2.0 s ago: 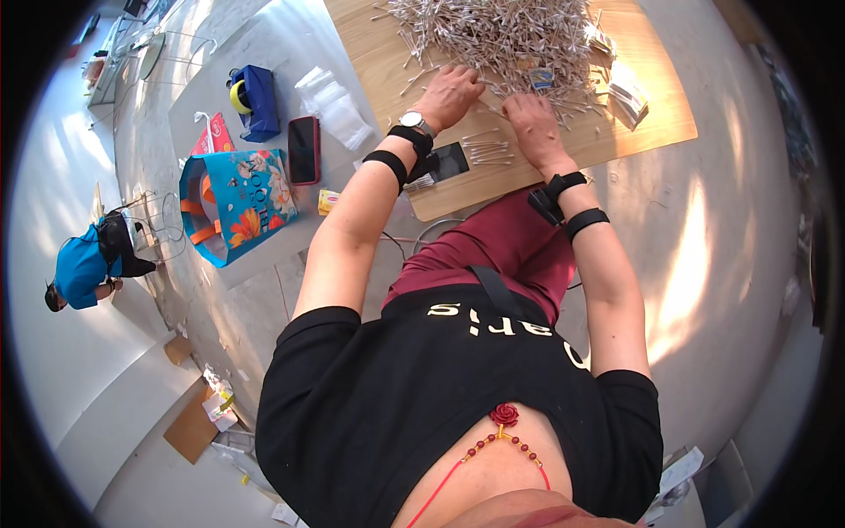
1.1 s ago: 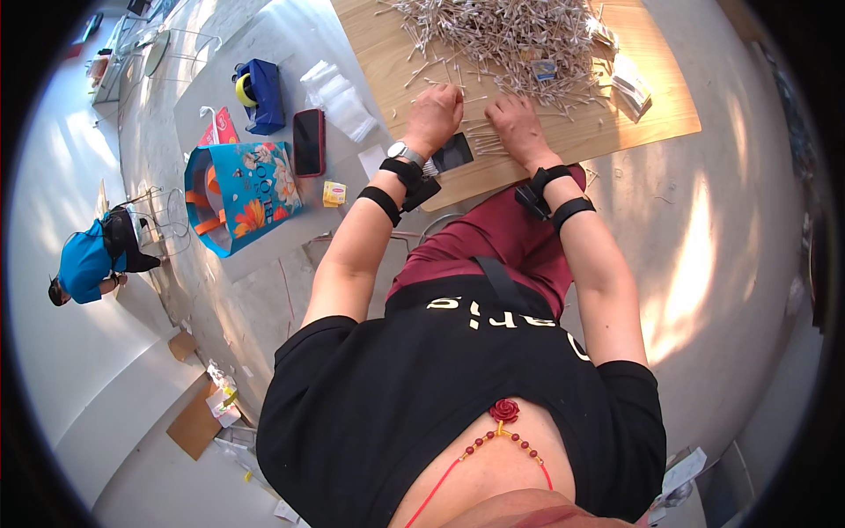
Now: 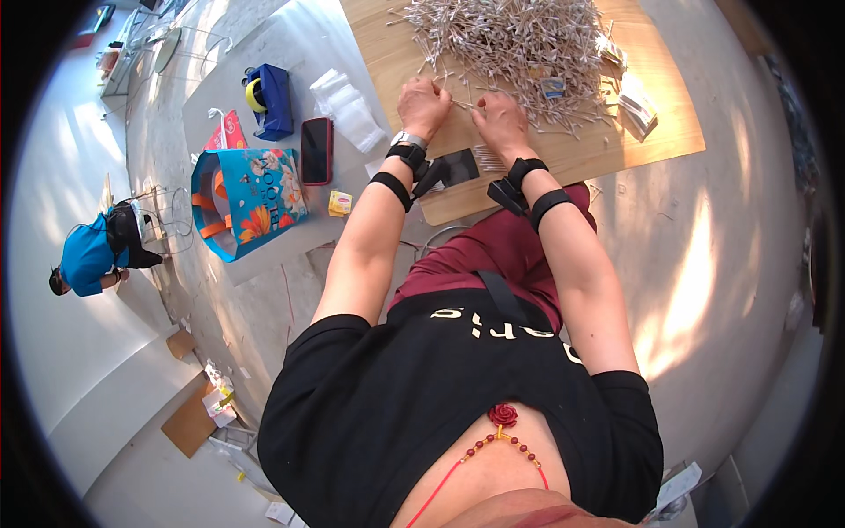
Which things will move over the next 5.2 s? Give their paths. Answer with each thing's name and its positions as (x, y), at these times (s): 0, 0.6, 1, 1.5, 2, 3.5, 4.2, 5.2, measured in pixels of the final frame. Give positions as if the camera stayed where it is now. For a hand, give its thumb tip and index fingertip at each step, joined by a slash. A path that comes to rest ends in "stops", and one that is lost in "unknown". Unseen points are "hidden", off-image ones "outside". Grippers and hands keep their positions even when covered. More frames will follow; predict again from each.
row of cotton swabs: (487, 158) (487, 158) (487, 158) (487, 158) (497, 155) (503, 152) (516, 164) (505, 161)
left hand: (444, 91)/(435, 92) (421, 106)/(414, 106) (453, 109)/(450, 101) (470, 115)/(467, 113) (443, 99)/(442, 94) (509, 168)/(485, 124) (523, 183)/(501, 135) (506, 174)/(470, 127)
right hand: (473, 111)/(480, 106) (474, 102)/(477, 100) (491, 85)/(495, 86) (504, 132)/(501, 130) (516, 140)/(519, 139) (530, 166)/(533, 161) (539, 170)/(541, 162) (516, 167)/(534, 139)

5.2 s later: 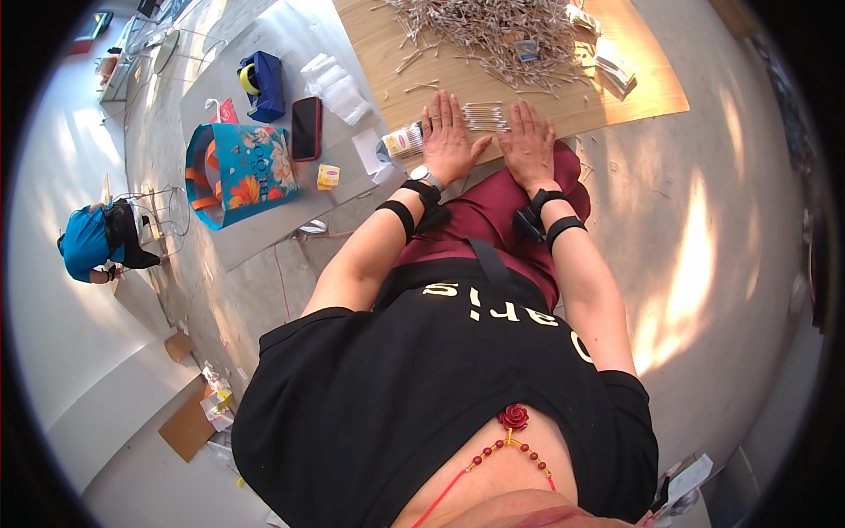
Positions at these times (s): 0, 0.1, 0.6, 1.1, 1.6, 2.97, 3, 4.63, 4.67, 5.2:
right hand: (499, 132)/(515, 105) (493, 132)/(511, 102) (482, 133)/(505, 100) stops

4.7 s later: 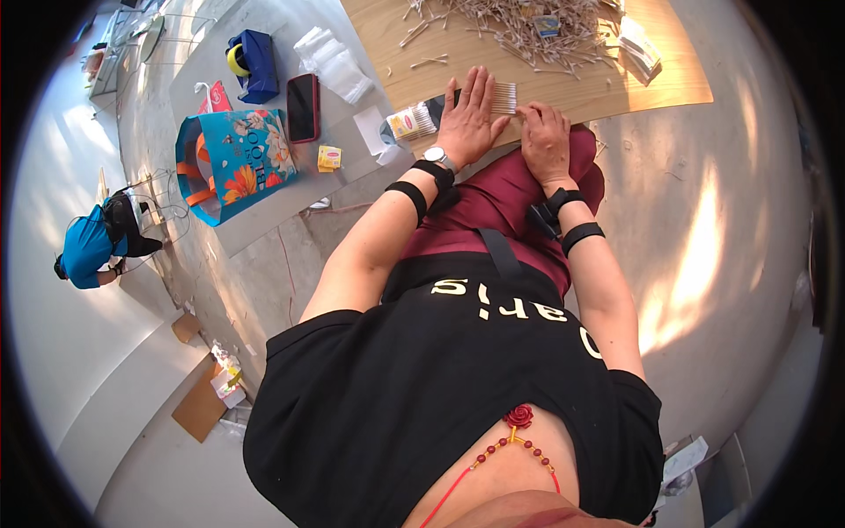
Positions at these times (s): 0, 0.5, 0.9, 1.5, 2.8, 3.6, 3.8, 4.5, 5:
right hand: (525, 123)/(520, 108) (523, 118)/(520, 105) (523, 117)/(520, 100) (523, 113)/(523, 100) (514, 100)/(514, 95) (580, 80)/(585, 74) (582, 81)/(587, 79) (589, 86)/(591, 79) (560, 98)/(560, 93)

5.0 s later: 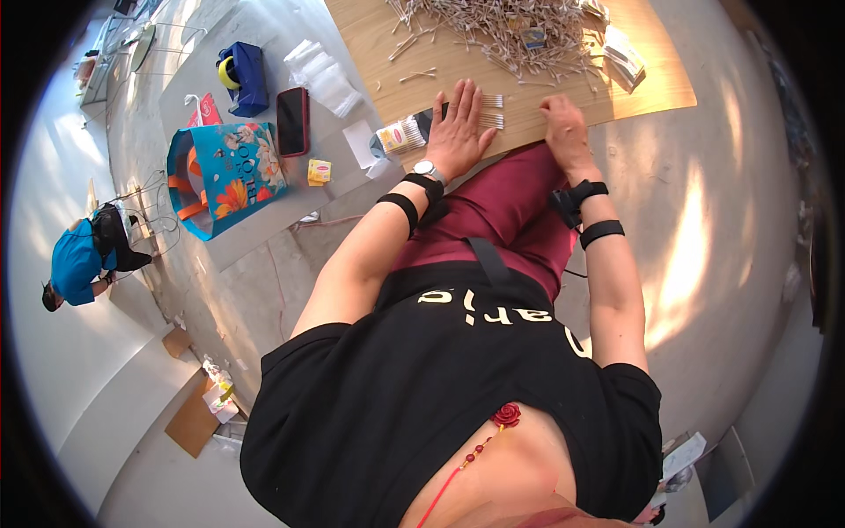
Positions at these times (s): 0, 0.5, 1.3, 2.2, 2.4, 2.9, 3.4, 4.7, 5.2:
right hand: (546, 108)/(546, 104) (507, 115)/(506, 109) (516, 135)/(508, 114) (514, 135)/(508, 123) (514, 136)/(508, 124) (514, 136)/(508, 123) (514, 136)/(508, 117) (507, 129)/(506, 103) (510, 122)/(516, 98)

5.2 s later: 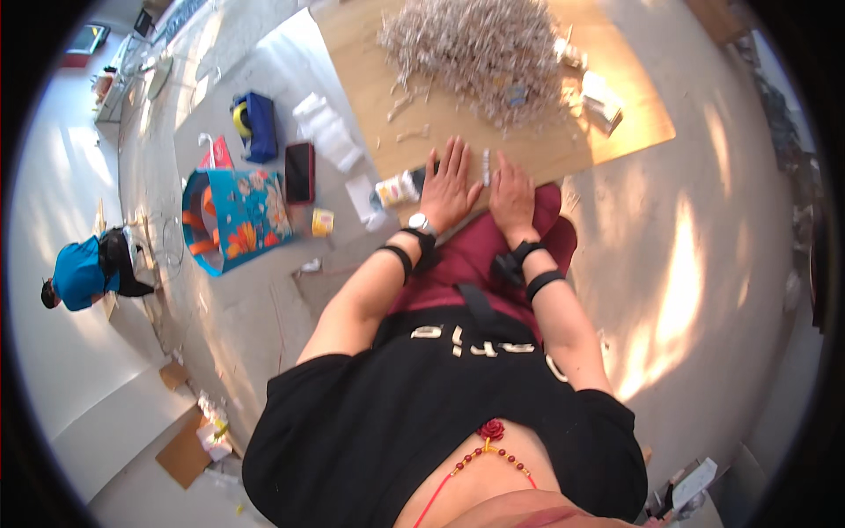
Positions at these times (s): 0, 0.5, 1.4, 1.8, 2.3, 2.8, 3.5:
left hand: (481, 185)/(465, 147) (478, 180)/(462, 143) (481, 172)/(459, 138) (477, 179)/(441, 140) (474, 178)/(442, 141) unknown
right hand: (496, 174)/(501, 151) (494, 174)/(499, 153) (495, 177)/(497, 158) (487, 174)/(502, 146) (475, 171)/(492, 139) (473, 171)/(488, 139) (453, 174)/(466, 139)

